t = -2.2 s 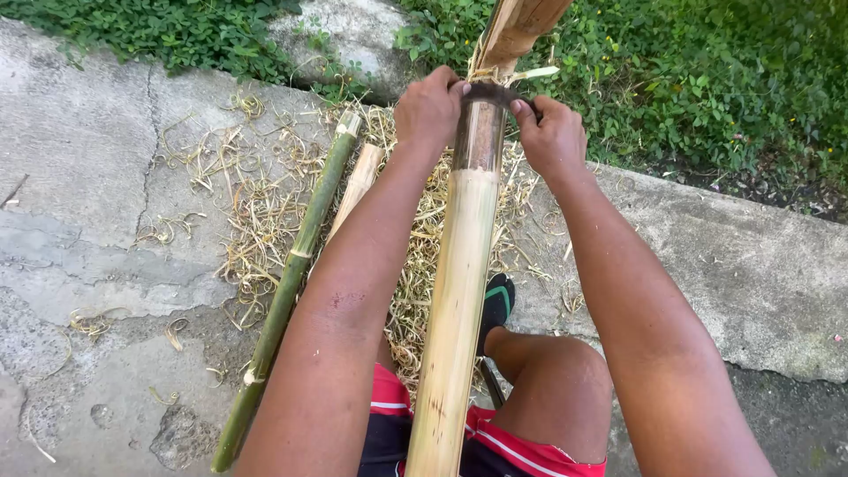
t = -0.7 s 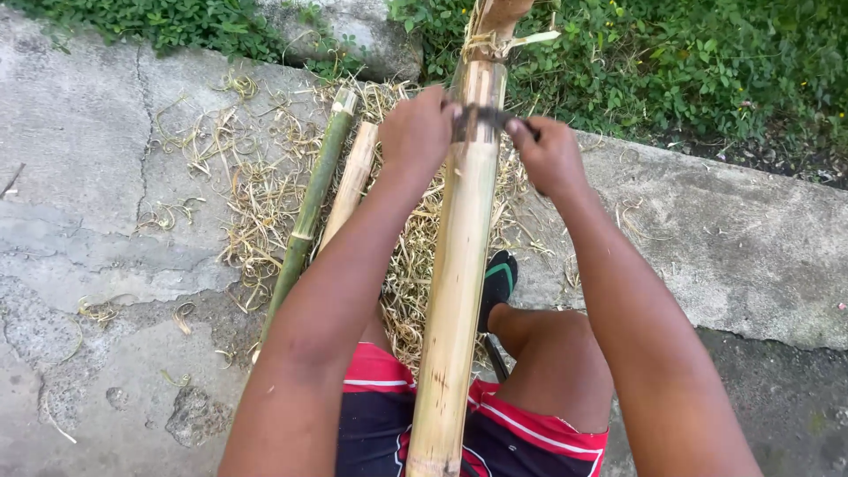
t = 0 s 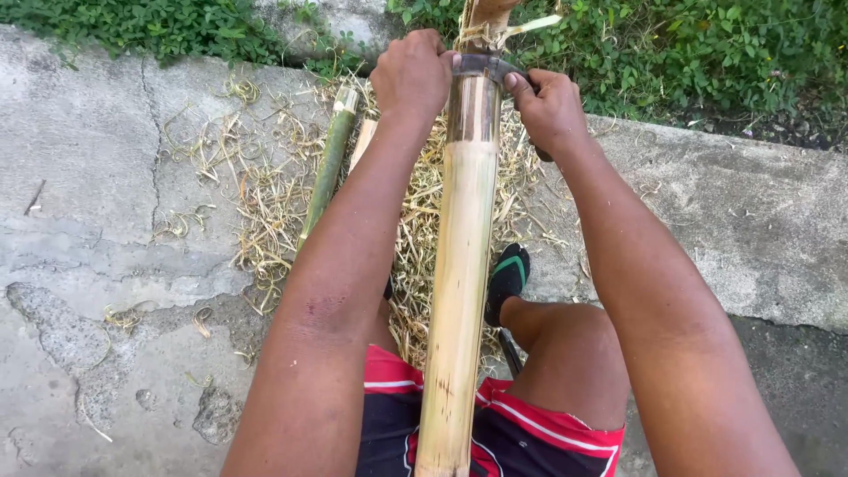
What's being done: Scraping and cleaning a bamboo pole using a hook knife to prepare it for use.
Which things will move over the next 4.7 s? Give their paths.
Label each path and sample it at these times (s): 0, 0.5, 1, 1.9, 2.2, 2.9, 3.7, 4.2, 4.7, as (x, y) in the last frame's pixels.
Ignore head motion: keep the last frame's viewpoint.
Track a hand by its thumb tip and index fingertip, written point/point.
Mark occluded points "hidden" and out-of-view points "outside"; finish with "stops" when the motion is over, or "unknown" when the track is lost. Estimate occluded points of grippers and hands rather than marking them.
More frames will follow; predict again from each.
curved hook knife: (504, 70) (499, 106) (494, 187) (490, 80) (490, 185) (501, 60) (498, 114) (496, 118) (497, 181)
left hand: (456, 50)/(440, 58) (456, 90)/(436, 100) (447, 183)/(430, 192) (444, 72)/(432, 78) (437, 177)/(432, 186) (464, 34)/(450, 36) (461, 97)/(446, 105) (443, 99)/(437, 107) (450, 166)/(436, 173)
right hand: (509, 75)/(519, 98) (504, 114)/(509, 137) (502, 187)/(513, 211) (500, 86)/(513, 112) (498, 189)/(516, 217) (511, 67)/(511, 96) (505, 123)/(511, 147) (504, 127)/(503, 151) (503, 186)/(504, 207)

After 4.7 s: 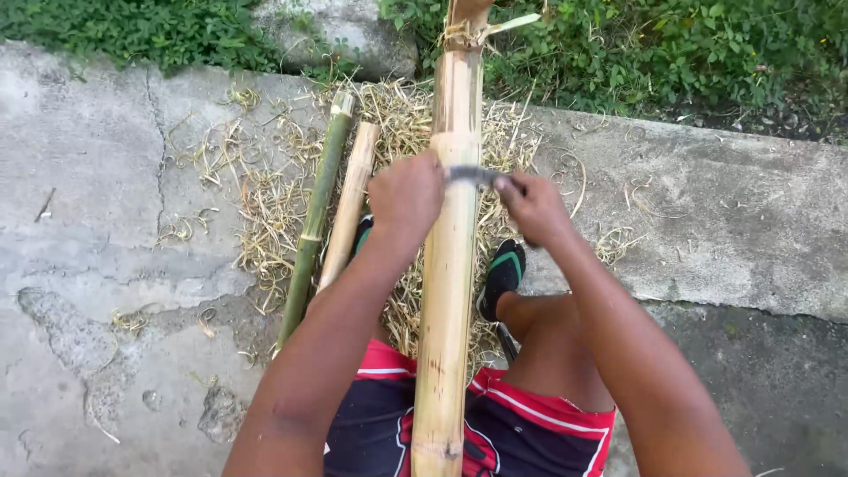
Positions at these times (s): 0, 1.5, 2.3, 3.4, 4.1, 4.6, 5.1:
curved hook knife: (492, 178) (492, 104) (489, 226) (572, 260) (535, 180) (504, 53) (498, 44)
thick pale scraped bamboo pole: (448, 272) (448, 272) (448, 272) (448, 272) (466, 283) (466, 261) (466, 261)
left hand: (444, 164)/(431, 172) (448, 88)/(441, 95) (434, 213)/(430, 228) (445, 279)/(410, 257) (479, 280)/(434, 239) (462, 35)/(460, 45) (458, 31)/(445, 38)
right hand: (498, 183)/(500, 203) (501, 114)/(508, 137) (502, 222)/(517, 246) (572, 278)/(549, 295) (554, 199)/(541, 218) (514, 62)/(527, 88) (508, 50)/(528, 71)

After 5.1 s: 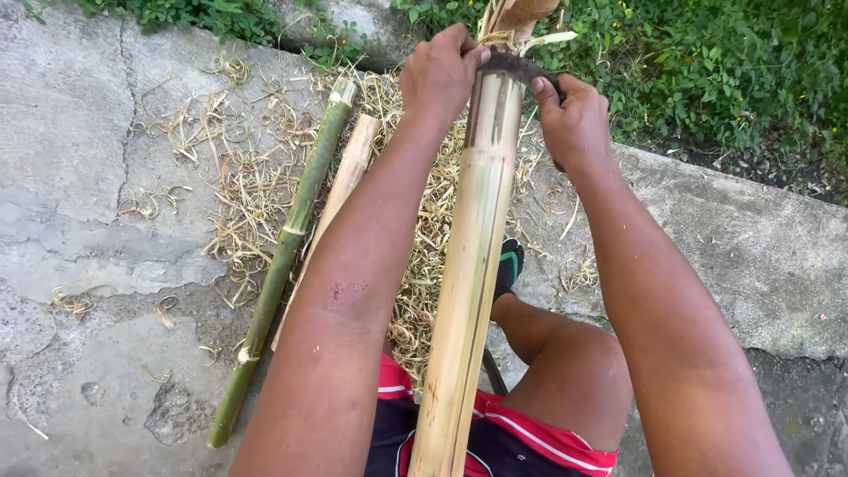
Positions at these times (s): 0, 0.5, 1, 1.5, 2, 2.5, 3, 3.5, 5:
curved hook knife: (526, 72) (517, 149) (526, 77) (521, 110) (525, 101) (515, 152) (531, 67) (522, 111) (506, 172)
left hand: (489, 50)/(472, 54) (464, 131)/(455, 143) (483, 59)/(475, 65) (478, 90)/(470, 105) (481, 91)/(464, 98) (476, 138)/(456, 145) (496, 38)/(473, 40) (485, 85)/(466, 88) (464, 147)/(445, 155)
right hand: (537, 79)/(550, 104) (531, 159)/(535, 186) (537, 84)/(547, 108) (532, 120)/(536, 146) (540, 108)/(549, 138) (526, 163)/(532, 189) (541, 76)/(546, 104) (534, 125)/(535, 153) (520, 176)/(527, 205)

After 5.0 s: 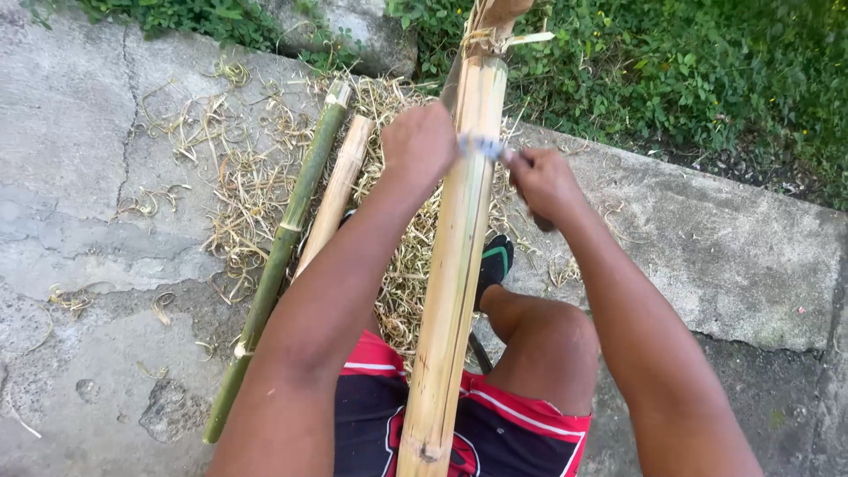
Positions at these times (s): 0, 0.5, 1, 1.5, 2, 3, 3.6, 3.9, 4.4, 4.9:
curved hook knife: (496, 151) (505, 72) (498, 140) (563, 211) (547, 204) (500, 98) (504, 95) (502, 79) (495, 82) (515, 35)
thick pale scraped bamboo pole: (453, 276) (453, 276) (453, 276) (446, 263) (449, 275) (456, 255) stops
left hand: (455, 127)/(437, 135) (463, 48)/(451, 57) (450, 121)/(439, 127) (474, 264)/(419, 228) (473, 275)/(454, 245) (446, 56)/(455, 82) (447, 55)/(459, 79) (444, 42)/(456, 66) (445, 38)/(460, 62) outside/(476, 9)
right hand: (508, 155)/(516, 184) (517, 80)/(523, 109) (509, 146)/(516, 175) (562, 230)/(535, 243) (553, 225)/(536, 236) (532, 98)/(524, 92) (532, 88)/(526, 87) (536, 79)/(529, 77) (527, 90)/(518, 85) (548, 63)/(537, 52)

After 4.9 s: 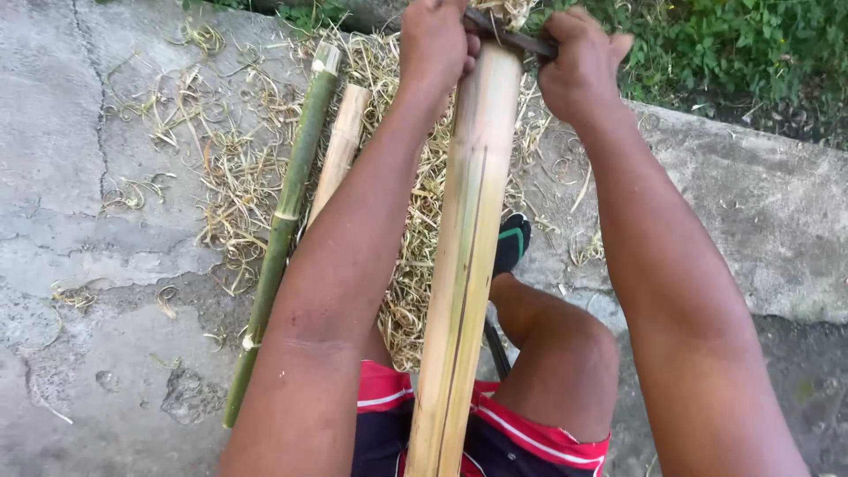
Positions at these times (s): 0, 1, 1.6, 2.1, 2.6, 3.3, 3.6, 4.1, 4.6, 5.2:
curved hook knife: (519, 41) (517, 61) (510, 64) (503, 95) (507, 99) (509, 100) (518, 54) (503, 70) (514, 67) (534, 26)
left hand: outside/(474, 17) (459, 7)/(473, 47) (459, 7)/(472, 45) (440, 69)/(451, 96) (444, 61)/(458, 87) (445, 63)/(458, 86) outside/(470, 20) (505, 149)/(479, 129) (511, 145)/(477, 103) outside
right hand: (558, 68)/(546, 56) (547, 64)/(540, 59) (541, 71)/(532, 70) (543, 89)/(540, 91) (562, 93)/(544, 77) (551, 103)/(542, 101) (557, 59)/(547, 48) (540, 102)/(533, 83) (551, 86)/(545, 73) (555, 47)/(550, 34)

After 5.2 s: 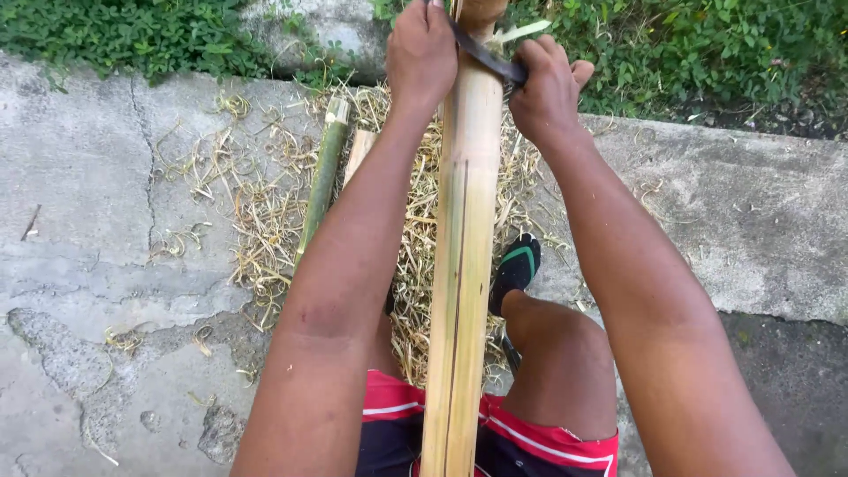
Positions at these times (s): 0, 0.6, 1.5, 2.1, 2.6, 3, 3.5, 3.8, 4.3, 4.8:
curved hook knife: (498, 65) (492, 79) (495, 78) (489, 104) (487, 81) (499, 86) (537, 162) (572, 232) (558, 232) (504, 150)
thick pale scraped bamboo pole: (461, 291) (461, 291) (461, 291) (461, 291) (461, 291) (461, 291) (451, 309) (451, 294) (461, 289) (466, 303)
left hand: (432, 1)/(440, 32) (422, 32)/(438, 59) (423, 41)/(441, 68) (419, 75)/(438, 96) (421, 47)/(440, 69) (437, 37)/(451, 68) (495, 314)/(423, 240) (479, 296)/(423, 233) (482, 271)/(462, 235) (432, 123)/(442, 148)
right hand: (523, 80)/(516, 69) (524, 83)/(515, 79) (536, 85)/(525, 76) (533, 89)/(529, 94) (536, 74)/(530, 73) (546, 86)/(537, 81) (566, 185)/(565, 187) (579, 265)/(580, 262) (572, 271)/(573, 267) (540, 156)/(534, 152)

